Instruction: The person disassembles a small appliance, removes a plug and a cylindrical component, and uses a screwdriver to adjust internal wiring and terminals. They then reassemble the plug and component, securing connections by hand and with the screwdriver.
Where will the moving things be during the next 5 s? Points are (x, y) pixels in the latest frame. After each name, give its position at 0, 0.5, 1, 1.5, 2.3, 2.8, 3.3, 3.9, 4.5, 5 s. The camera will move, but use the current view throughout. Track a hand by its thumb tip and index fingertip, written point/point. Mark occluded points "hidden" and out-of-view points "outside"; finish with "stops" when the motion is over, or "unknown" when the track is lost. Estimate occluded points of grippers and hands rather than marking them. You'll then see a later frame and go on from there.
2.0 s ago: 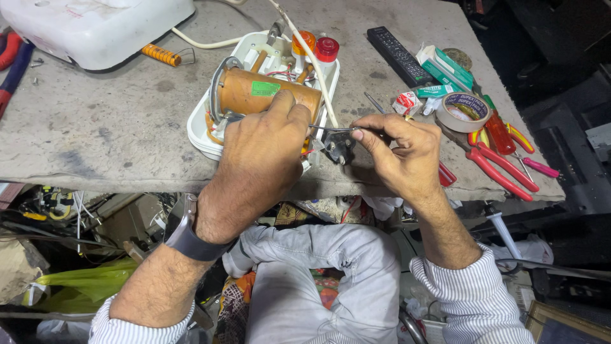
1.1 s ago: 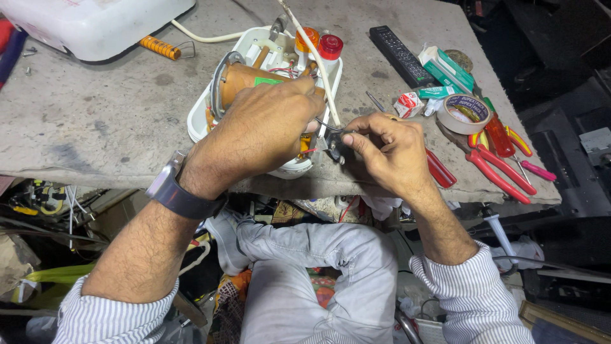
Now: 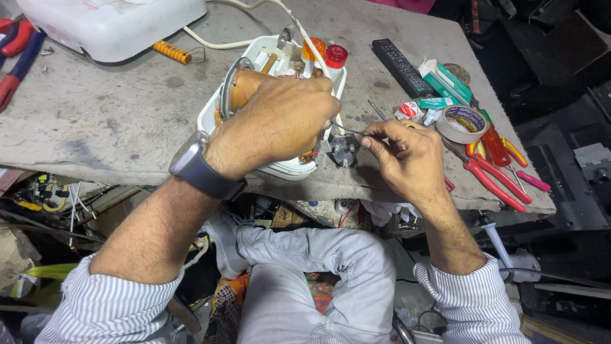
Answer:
black test lead wire: (353, 132) (354, 133) (365, 139) (367, 137) (399, 203) (406, 219) (401, 211) (351, 227) (363, 231) (349, 230)
white and green spliced test lead wire: hidden hidden hidden hidden (355, 204) (344, 246) (309, 275) (304, 274) (298, 280) (292, 276)
left hand: (323, 124)/(324, 120) (335, 129)/(338, 121) (345, 137)/(354, 126) (338, 131)/(342, 129) (352, 219)/(346, 214) (301, 242)/(285, 232) (19, 245)/outside (204, 245)/(197, 242) (65, 227)/outside outside
right hand: (365, 141)/(370, 132) (368, 139)/(373, 132) (371, 138)/(373, 130) (373, 140)/(375, 130) (393, 236)/(398, 213) (393, 218)/(392, 219) (378, 232)/(377, 235) (328, 243)/(328, 242) (338, 248)/(339, 248) (329, 246)/(330, 245)

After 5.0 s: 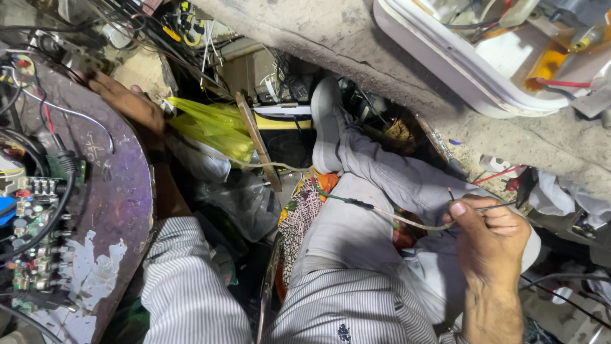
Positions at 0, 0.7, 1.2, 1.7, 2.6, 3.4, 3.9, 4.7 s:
black test lead wire: (501, 204) (493, 213) (474, 212) (427, 218) (434, 194) (430, 193) (431, 191) (534, 194)
white and green spliced test lead wire: (391, 216) (389, 219) (389, 216) (391, 203) (395, 207) (381, 207) (379, 204) (455, 211)
left hand: (130, 68)/(73, 51) (139, 76)/(112, 69) (140, 77)/(131, 80) (405, 209)/(398, 188) (390, 203)/(385, 197) (236, 78)/(233, 69) (148, 78)/(91, 49) (441, 230)/(454, 203)
right hand: (457, 209)/(459, 208) (443, 217)/(448, 211) (430, 216)/(435, 213) (413, 216)/(418, 215) (413, 210)/(412, 213) (419, 207)/(419, 205) (417, 205)/(413, 205) (516, 218)/(566, 224)

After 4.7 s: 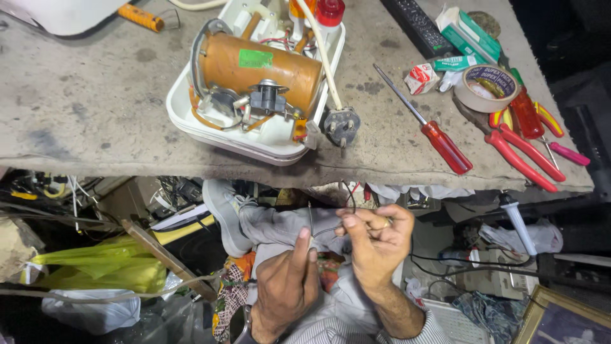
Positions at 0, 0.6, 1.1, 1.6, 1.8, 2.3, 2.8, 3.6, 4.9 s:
black test lead wire: (351, 199) (350, 125) (340, 95) (333, 106) (331, 105) (332, 105) (331, 104) (335, 94) (343, 120)
white and green spliced test lead wire: (311, 234) (307, 128) (298, 103) (288, 121) (284, 119) (288, 113) (287, 110) hidden hidden
left hand: (313, 253)/(304, 228) (293, 139)/(287, 129) (301, 111)/(285, 111) (298, 120)/(281, 126) (296, 116)/(279, 121) (296, 113)/(281, 112) (292, 113)/(280, 113) (296, 98)/(281, 107) (292, 137)/(294, 114)
right hand: (351, 219)/(376, 209) (384, 123)/(380, 112) (377, 92)/(372, 82) (363, 99)/(361, 93) (360, 100)/(358, 94) (363, 103)/(358, 97) (362, 102)/(357, 98) (369, 98)/(362, 89) (371, 103)/(357, 91)

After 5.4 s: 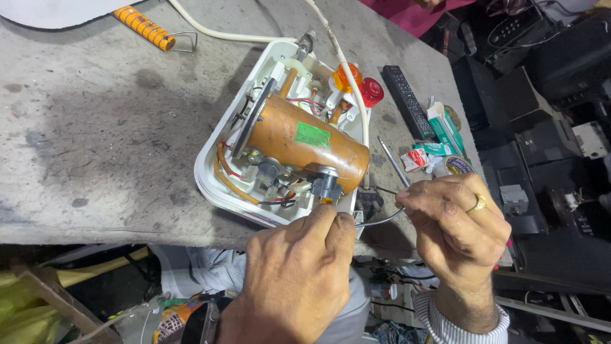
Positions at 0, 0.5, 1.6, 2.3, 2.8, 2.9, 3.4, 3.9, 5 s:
black test lead wire: (384, 220) (386, 207) hidden (393, 206) (389, 205) (402, 203) (416, 223) (381, 214) (372, 213)
left hand: (334, 245)/(342, 221) (340, 242)/(342, 218) (367, 216)/(361, 211) (366, 217)/(368, 201) (372, 208)/(369, 202) (368, 208)/(370, 204) (377, 246)/(375, 231) (324, 230)/(329, 227) (318, 212)/(319, 214)
right hand: (407, 201)/(407, 195) (410, 200)/(408, 189) (381, 207)/(391, 195) (408, 209)/(411, 202) (404, 208)/(407, 199) (410, 205)/(417, 199) (427, 218)/(433, 218) (410, 223)/(416, 219) (400, 216)/(403, 213)

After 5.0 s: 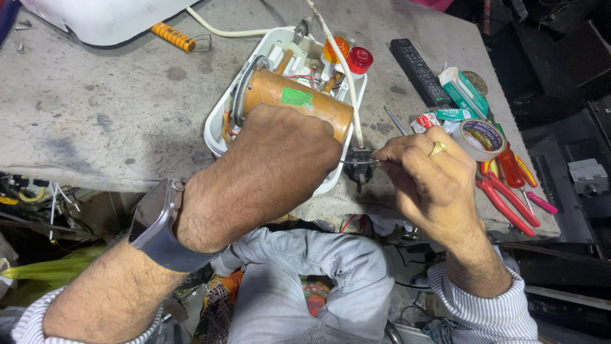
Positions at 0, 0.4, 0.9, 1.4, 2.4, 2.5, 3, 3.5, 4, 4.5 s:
black test lead wire: (359, 162) (353, 160) (354, 161) (381, 151) (353, 191) (354, 191) (422, 229) (456, 295) (431, 281) (441, 293)
white and green spliced test lead wire: hidden hidden hidden hidden (311, 228) (315, 226) (366, 269) (348, 318) (320, 302) (320, 302)
left hand: (305, 161)/(306, 163) (302, 158)/(309, 160) (300, 161)/(307, 159) (334, 147)/(343, 145) (306, 234)/(302, 225) (307, 233)/(305, 224) (365, 277)/(358, 255) (329, 323)/(329, 317) (8, 247)/outside outside
right hand: (389, 165)/(386, 158) (380, 161)/(377, 155) (383, 160)/(377, 154) (394, 158)/(399, 154) (350, 215)/(356, 210) (357, 215)/(359, 209) (411, 252)/(411, 242) (419, 287)/(421, 282) (401, 279)/(400, 279) (406, 293)/(406, 293)

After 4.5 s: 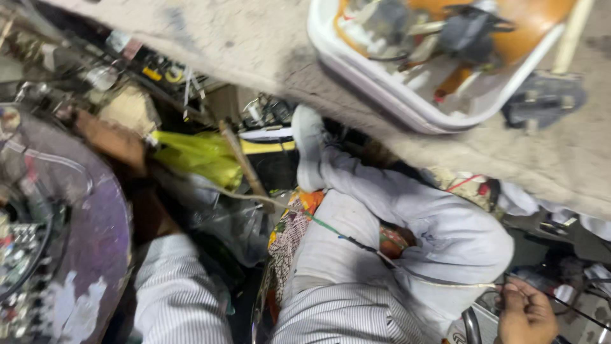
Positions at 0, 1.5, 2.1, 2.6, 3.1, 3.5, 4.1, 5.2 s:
left hand: (98, 108)/(46, 80) (412, 38)/(385, 60) (408, 39)/(383, 40) (416, 12)/(372, 40) (401, 40)/(364, 46) (345, 70)/(336, 71) outside (401, 39)/(400, 25)
right hand: (512, 284)/(512, 283) (432, 47)/outside (419, 45)/outside (407, 33)/(461, 3) (421, 32)/(442, 17) (416, 32)/outside (424, 28)/outside (439, 41)/(441, 8)

